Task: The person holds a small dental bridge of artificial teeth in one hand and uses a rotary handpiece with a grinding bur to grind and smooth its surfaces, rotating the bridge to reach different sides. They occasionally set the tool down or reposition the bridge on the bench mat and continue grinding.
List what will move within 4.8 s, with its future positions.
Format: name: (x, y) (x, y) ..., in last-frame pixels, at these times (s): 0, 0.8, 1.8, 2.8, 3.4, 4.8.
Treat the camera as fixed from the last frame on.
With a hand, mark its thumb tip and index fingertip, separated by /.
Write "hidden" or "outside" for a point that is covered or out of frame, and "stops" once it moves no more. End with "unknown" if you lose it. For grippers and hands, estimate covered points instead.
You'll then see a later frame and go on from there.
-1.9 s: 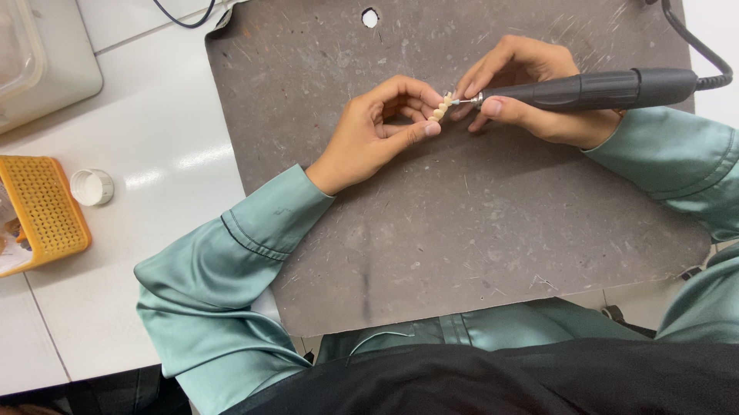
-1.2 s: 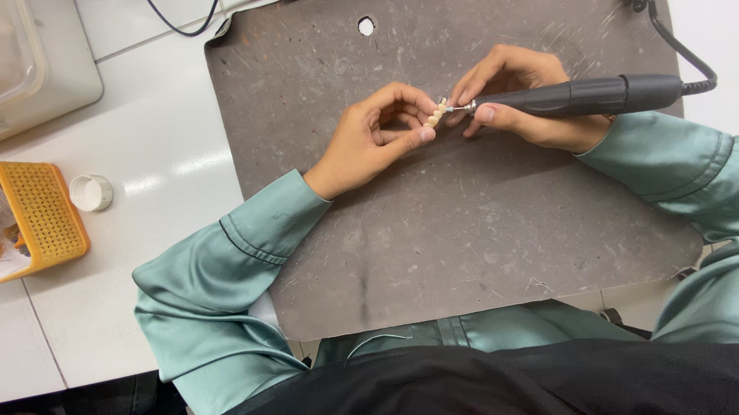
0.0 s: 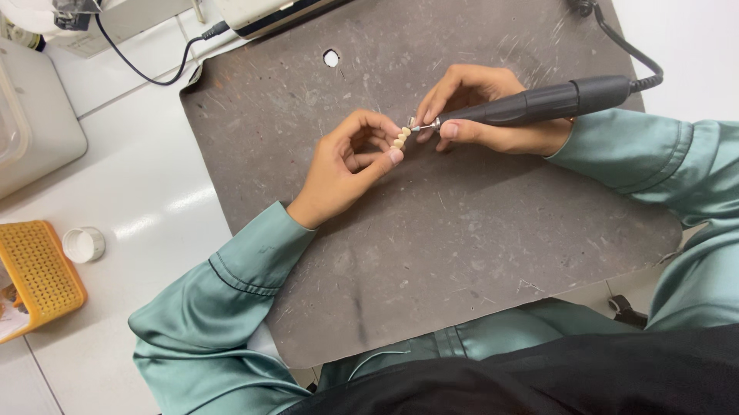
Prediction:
small ivory dental bridge: (402, 137) (408, 143) (407, 142) (407, 141) (409, 146) (417, 203)
dark gray corded rotary handpiece: (535, 105) (538, 107) (534, 100) (533, 98) (533, 101) (544, 174)
left hand: (397, 158)/(396, 134) (402, 159)/(401, 140) (401, 157)/(400, 140) (403, 158)/(400, 140) (405, 164)/(401, 143) (411, 220)/(409, 199)
right hand: (445, 134)/(433, 118) (452, 140)/(439, 124) (450, 126)/(440, 114) (450, 126)/(438, 115) (451, 135)/(440, 121) (468, 222)/(449, 204)

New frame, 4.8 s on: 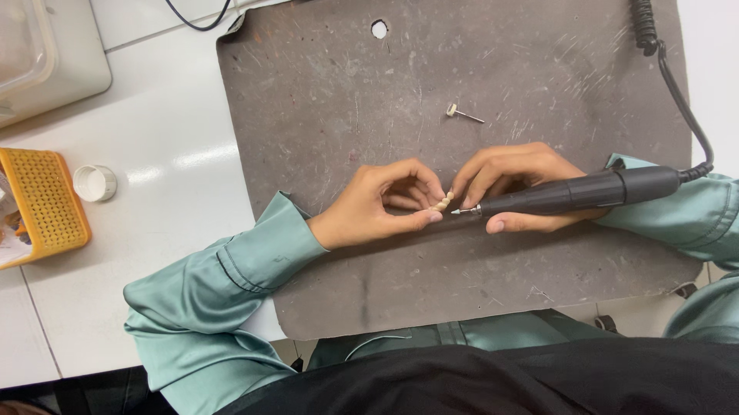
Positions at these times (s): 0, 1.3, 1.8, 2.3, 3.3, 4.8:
dark gray corded rotary handpiece: (580, 194) (577, 189) (579, 194) (579, 188) stops
right hand: (492, 229)/(475, 208) (487, 211)/(474, 186) (491, 224)/(474, 199) (487, 214)/(473, 189) (485, 199)/(477, 176) (485, 203)/(475, 183)

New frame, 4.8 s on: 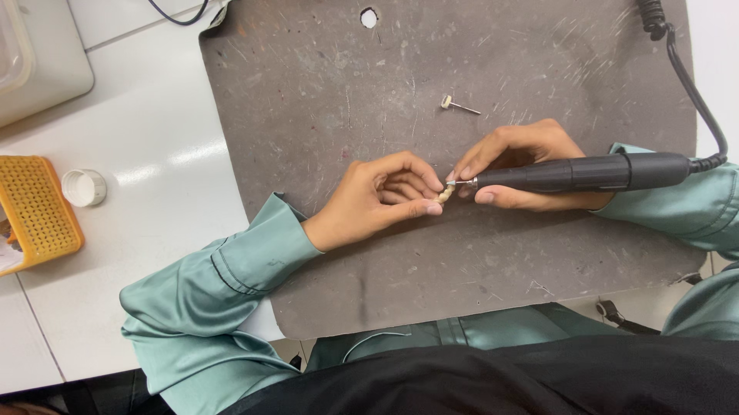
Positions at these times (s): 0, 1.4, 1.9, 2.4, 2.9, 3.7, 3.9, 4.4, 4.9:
left hand: (432, 209)/(434, 186) (423, 196)/(422, 185) (425, 196)/(422, 184) (424, 190)/(428, 176) (426, 192)/(428, 180) (423, 194)/(424, 182) (425, 194)/(424, 182) (426, 197)/(425, 181) (424, 202)/(420, 192)

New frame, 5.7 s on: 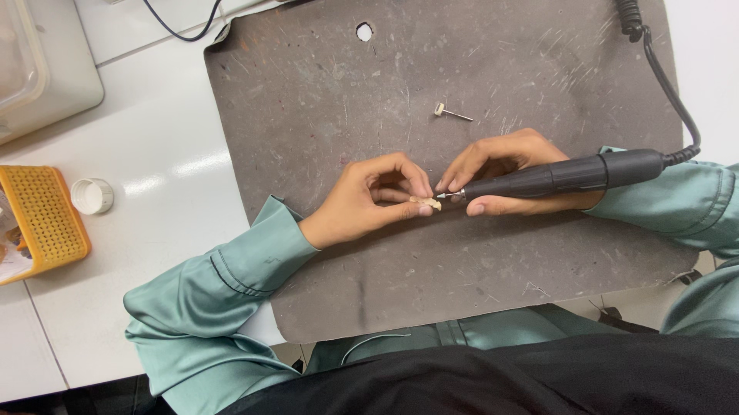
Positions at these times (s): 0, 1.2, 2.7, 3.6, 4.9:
left hand: (423, 211)/(420, 196) (422, 206)/(430, 194) (423, 201)/(430, 187) (421, 196)/(429, 185) (416, 197)/(424, 189)

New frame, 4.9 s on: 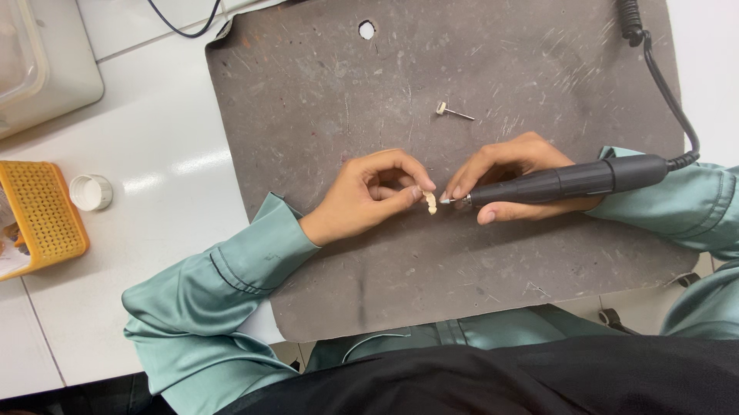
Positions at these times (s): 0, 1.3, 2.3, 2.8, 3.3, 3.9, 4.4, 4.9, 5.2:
small ivory dental bridge: (430, 201) (431, 180) (431, 180) (439, 211) (445, 219) (446, 225) (448, 224) (446, 208) (446, 207)
dark gray corded rotary handpiece: (566, 182) (574, 180) (579, 180) (562, 191) (546, 208) (542, 216) (543, 210) (541, 201) (564, 175)
left hand: (417, 194)/(425, 186) (421, 189)/(431, 182) (419, 190)/(418, 179) (424, 216)/(426, 213) (418, 240)/(430, 231) (424, 245)/(427, 246) (424, 239)/(432, 234) (429, 216)/(436, 205) (426, 217)/(431, 208)
right hand: (484, 221)/(463, 198) (488, 209)/(470, 184) (486, 181)/(479, 174) (471, 214)/(458, 189) (465, 228)/(449, 211) (462, 237)/(446, 220) (460, 229)/(453, 216) (458, 218)/(448, 201) (482, 202)/(453, 196)

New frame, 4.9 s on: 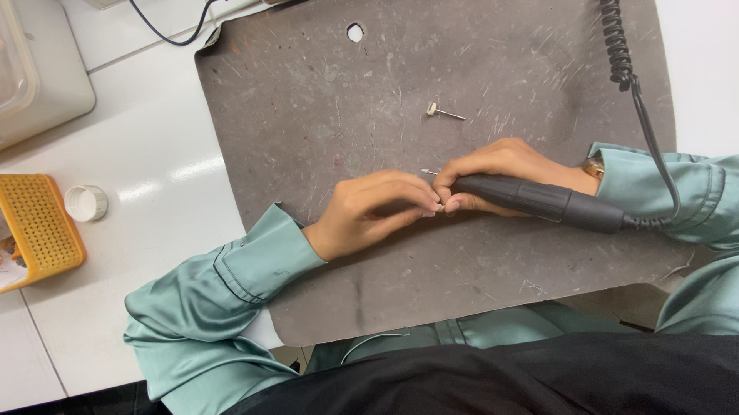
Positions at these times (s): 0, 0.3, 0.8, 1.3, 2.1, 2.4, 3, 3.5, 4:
small ivory dental bridge: (440, 207) (440, 207) (435, 202) (434, 198) (430, 198) (428, 192) (445, 194) (448, 202) (447, 195)
dark gray corded rotary handpiece: (533, 198) (556, 172) (547, 87) (491, 85) (470, 99) (479, 102) stops
left hand: (423, 215)/(430, 204) (420, 217)/(424, 208) (419, 210)/(419, 203) (417, 204)/(420, 199) (416, 207)/(415, 198) (418, 206)/(413, 200) (428, 210)/(427, 208) (436, 211)/(436, 195) (428, 200)/(436, 190)
right hand: (452, 217)/(442, 201) (474, 201)/(446, 195) (469, 145)/(482, 124) (465, 147)/(465, 74) (451, 154)/(433, 92) (458, 179)/(433, 149) (456, 203)/(445, 185) (457, 213)/(453, 197) (459, 201)/(452, 190)

